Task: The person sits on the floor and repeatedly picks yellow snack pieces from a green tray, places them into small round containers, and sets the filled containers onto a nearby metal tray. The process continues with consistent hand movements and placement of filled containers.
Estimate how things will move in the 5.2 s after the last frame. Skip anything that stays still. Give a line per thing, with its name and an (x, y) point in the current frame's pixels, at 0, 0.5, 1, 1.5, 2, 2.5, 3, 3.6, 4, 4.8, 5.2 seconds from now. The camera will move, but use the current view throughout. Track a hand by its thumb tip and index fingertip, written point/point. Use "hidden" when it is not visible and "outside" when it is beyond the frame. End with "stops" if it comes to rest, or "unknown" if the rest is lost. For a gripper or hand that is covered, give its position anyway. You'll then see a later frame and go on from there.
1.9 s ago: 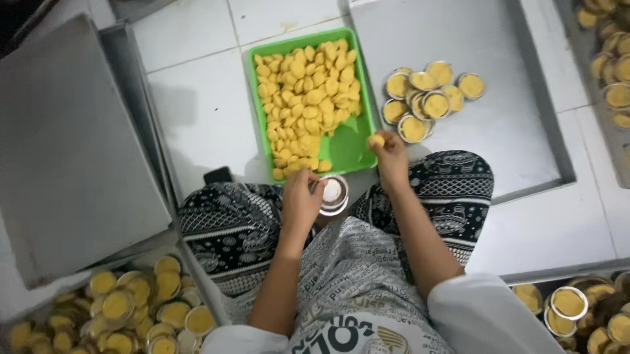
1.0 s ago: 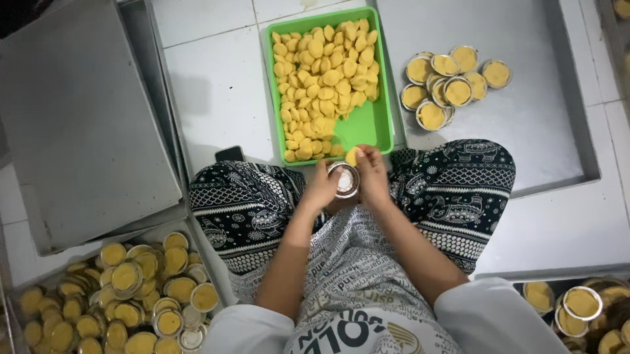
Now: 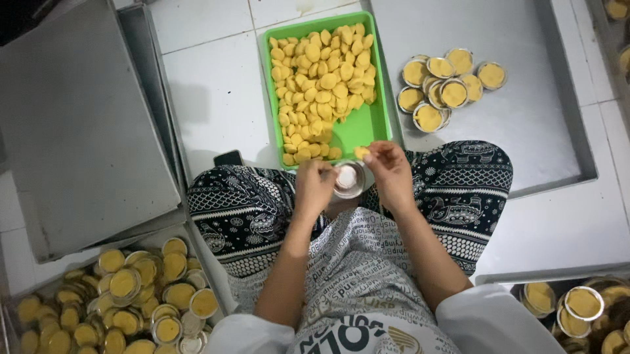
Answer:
small round metal tin: (346, 178) (350, 166) (356, 167) (431, 77) (456, 65) stops
small round metal tin: hidden hidden hidden (347, 181) (347, 181) (347, 181) (343, 174) (324, 151) (331, 154) (436, 84) (442, 90)
yellow dough piece: (361, 152) (350, 166) (355, 169) (431, 77) (456, 65) stops
handful of yellow dough pieces: hidden hidden hidden hidden hidden hidden (363, 131) (356, 147) (381, 137) (423, 121) (402, 128)
left hand: (336, 169)/(331, 168) (349, 158)/(349, 152) (345, 154)/(354, 147) (354, 158)/(358, 149) (343, 166)/(338, 165) (343, 165)/(335, 167) (334, 164)/(330, 171) (324, 150)/(315, 148) (336, 157)/(325, 149) (342, 168)/(349, 160) (337, 166)/(333, 166)
right hand: (365, 154)/(370, 148) (346, 161)/(348, 154) (357, 154)/(352, 163) (433, 81)/(428, 87) (361, 76)/(367, 68) (344, 97)/(358, 85) (370, 121)/(367, 122) (336, 152)/(342, 143) (338, 144)/(333, 149) (431, 89)/(433, 97) (402, 120)/(403, 115)

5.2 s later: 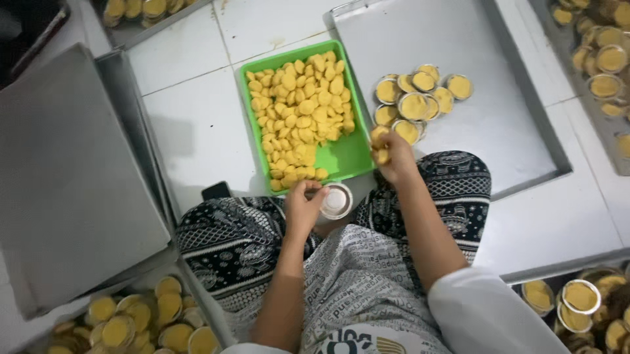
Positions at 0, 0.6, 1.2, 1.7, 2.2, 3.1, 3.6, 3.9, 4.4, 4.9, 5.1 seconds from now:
small round metal tin: (335, 201) (315, 180) (319, 183) (341, 184) (414, 103) (410, 107) (410, 107) (410, 107) hidden hidden hidden
small round metal tin: hidden (331, 204) hidden hidden (336, 199) (319, 187) (323, 184) (349, 173) (412, 108) stops
handful of yellow dough pieces: (380, 145) hidden hidden hidden (392, 127) hidden hidden hidden (395, 121) (347, 171) (345, 171)
left hand: (322, 188)/(318, 188) (313, 177)/(308, 173) (317, 181)/(313, 172) (318, 184)/(328, 176) (323, 185)/(321, 184) (308, 180)/(315, 176) (324, 183)/(319, 171) (338, 191)/(333, 165) (324, 186)/(323, 183) (325, 187)/(319, 186) (321, 185)/(316, 187)
right hand: (379, 137)/(379, 132) (325, 175)/(331, 159) (326, 174)/(319, 177) (345, 178)/(340, 184) (399, 118)/(398, 115) (313, 188)/(316, 181) (331, 181)/(327, 177) (360, 161)/(359, 166) (401, 117)/(402, 115) (342, 177)/(348, 165) (340, 181)/(347, 164)

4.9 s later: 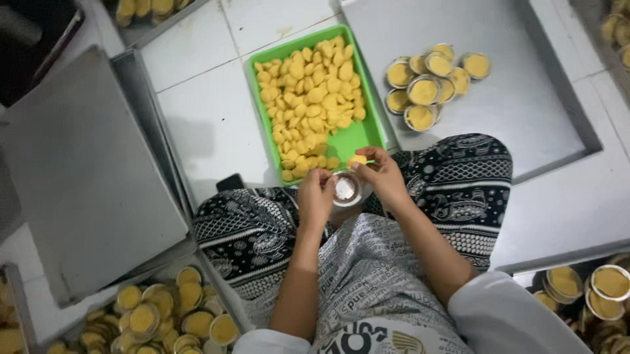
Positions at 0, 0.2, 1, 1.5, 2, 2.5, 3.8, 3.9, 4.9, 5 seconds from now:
small round metal tin: (345, 188) (341, 182) (337, 176) (340, 169) (339, 169) (349, 161) (433, 75) stops
small round metal tin: hidden hidden hidden hidden (344, 192) (344, 192) (333, 165) (320, 157) (315, 161) (315, 161)
handful of yellow dough pieces: (357, 160) (354, 160) (336, 174) (340, 169) (339, 169) (349, 161) (433, 75) stops
left hand: (335, 177)/(329, 176) (331, 175)/(326, 178) (341, 175)/(329, 165) (332, 168)/(322, 155) (331, 167)/(323, 166) (333, 169)/(328, 160) (323, 165)/(321, 170) (312, 161)/(309, 167) (311, 159)/(307, 155) (312, 160)/(309, 154)
right hand: (352, 166)/(358, 154) (349, 170)/(357, 153) (340, 165)/(341, 173) (350, 161)/(344, 161) (338, 172)/(346, 162) (352, 166)/(350, 161) (340, 134)/(345, 121) (345, 137)/(346, 124) (319, 173)/(324, 157) (318, 170)/(329, 155)

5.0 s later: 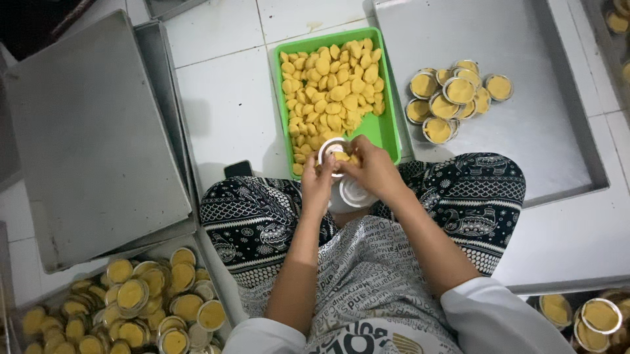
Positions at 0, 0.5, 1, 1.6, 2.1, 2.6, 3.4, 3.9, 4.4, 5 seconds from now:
small round metal tin: (336, 156) (323, 156) (332, 163) (335, 154) (332, 163) (348, 175) (457, 93) (464, 93) stops
small round metal tin: (358, 191) (358, 191) (358, 191) (358, 191) (358, 191) (358, 191) (358, 191) (356, 178) (345, 167) (354, 175)
handful of yellow dough pieces: (345, 157) (374, 138) (376, 143) (372, 149) hidden hidden hidden (396, 137) hidden hidden
left hand: (331, 155)/(327, 149) (326, 155)/(318, 151) (322, 157)/(326, 159) (326, 158)/(328, 149) (343, 162)/(331, 160) (345, 165)/(348, 173) (354, 174)/(358, 167) (341, 166)/(339, 170) (345, 162)/(343, 160) (337, 162)/(344, 150)
right hand: (336, 166)/(349, 152) (378, 128)/(381, 131) (384, 132)/(384, 133) (378, 140)/(367, 138) (359, 153)/(358, 153) (358, 161)/(350, 169) (449, 101)/(449, 109) (395, 140)/(395, 128) (351, 168)/(350, 169) (359, 182)/(356, 175)

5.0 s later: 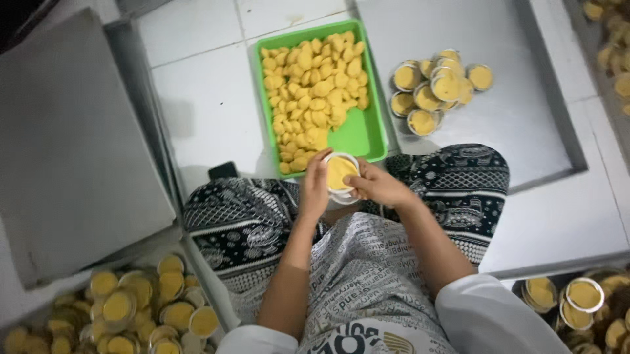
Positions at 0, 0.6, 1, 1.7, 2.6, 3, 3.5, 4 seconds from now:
small round metal tin: (341, 173) (441, 76) (441, 76) (441, 76) hidden hidden hidden hidden
small round metal tin: (346, 187) (348, 185) (335, 162) (336, 169) (442, 76) (448, 78) stops
handful of yellow dough pieces: hidden hidden (359, 144) (337, 169) (442, 76) (448, 78) stops
left hand: (322, 161)/(329, 148) (337, 173)/(333, 170) (325, 160)/(324, 167) (329, 163)/(330, 155) (310, 155)/(306, 145) (293, 154)/(286, 147) (294, 151)/(292, 145) (304, 153)/(300, 147)
right hand: (346, 180)/(342, 173) (419, 109)/(419, 100) (358, 151)/(363, 137) (350, 155)/(339, 164) (447, 83)/(458, 85) (328, 128)/(320, 123) (316, 158)/(304, 136) (322, 164)/(308, 147)

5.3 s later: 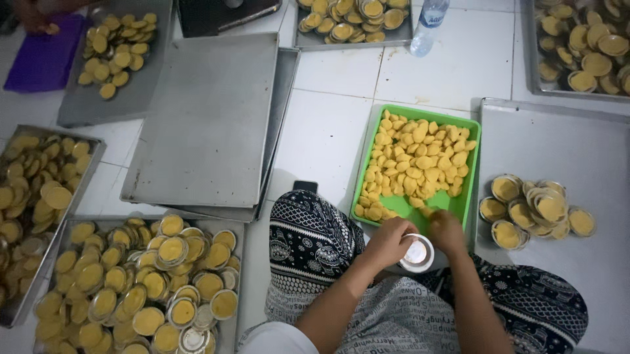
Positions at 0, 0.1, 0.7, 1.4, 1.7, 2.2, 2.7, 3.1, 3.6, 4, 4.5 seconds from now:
small round metal tin: (415, 252) (416, 246) (410, 216) (410, 219) (405, 209) (399, 207) (398, 208) (418, 230) (419, 228) (414, 240) (450, 224)
handful of yellow dough pieces: (425, 210) (438, 219) (470, 224) (431, 225) (435, 216) (423, 252) (441, 228) hidden hidden hidden hidden
left hand: (415, 238)/(415, 230) (413, 233)/(411, 229) (399, 212)/(396, 215) (413, 220)/(403, 211) (401, 212)/(396, 209) (395, 203)/(392, 200) (392, 204)/(396, 205) (411, 215)/(419, 213) (428, 229)/(427, 219) (419, 235)/(423, 222) (426, 234)/(426, 220)
right hand: (433, 222)/(432, 216) (442, 216)/(448, 212) (486, 217)/(474, 210) (414, 224)/(424, 213) (426, 212)/(431, 205) (416, 243)/(422, 237) (441, 232)/(449, 220) (420, 229)/(418, 224) (420, 228)/(418, 228) (418, 230)/(411, 233) (468, 223)/(463, 229)

